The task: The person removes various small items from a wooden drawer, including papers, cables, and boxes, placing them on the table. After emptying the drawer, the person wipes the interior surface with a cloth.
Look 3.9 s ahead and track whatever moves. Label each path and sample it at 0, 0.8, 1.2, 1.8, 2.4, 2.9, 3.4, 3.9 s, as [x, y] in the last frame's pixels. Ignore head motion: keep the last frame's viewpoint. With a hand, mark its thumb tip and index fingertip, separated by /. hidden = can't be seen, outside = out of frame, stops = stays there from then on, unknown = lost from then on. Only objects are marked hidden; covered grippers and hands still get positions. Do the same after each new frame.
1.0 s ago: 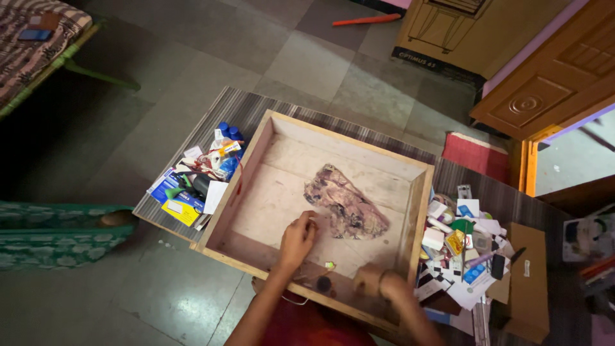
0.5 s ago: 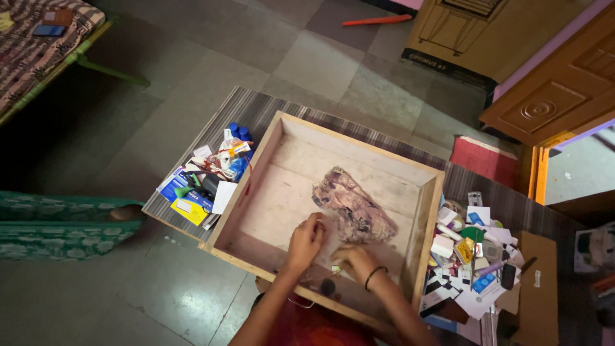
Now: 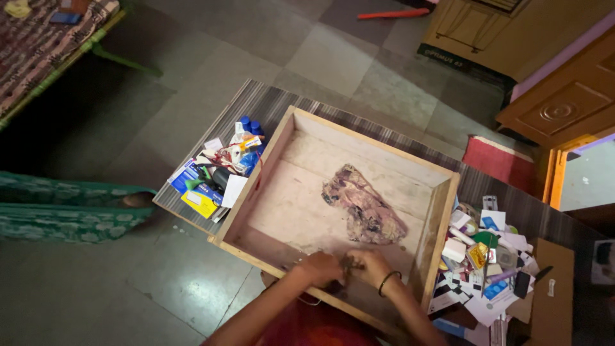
small dark round cap: [333, 285] hidden hidden hidden hidden [299, 236] hidden hidden
bunch of small scraps and sticks: hidden [310, 262] [311, 262] [343, 261] [353, 258] [361, 246] hidden hidden
left hand: [332, 280]/[341, 281] [299, 221]/[297, 216] [303, 232]/[301, 227] [300, 261]/[303, 255] [314, 244]/[312, 242] [304, 225]/[301, 214] [424, 239]/[437, 234] [427, 244]/[435, 246]
right hand: [351, 270]/[348, 259] [320, 274]/[312, 272] [321, 269]/[318, 266] [338, 249]/[338, 248] [349, 259]/[352, 254] [350, 249]/[349, 248] [425, 248]/[416, 237] [529, 336]/[528, 337]

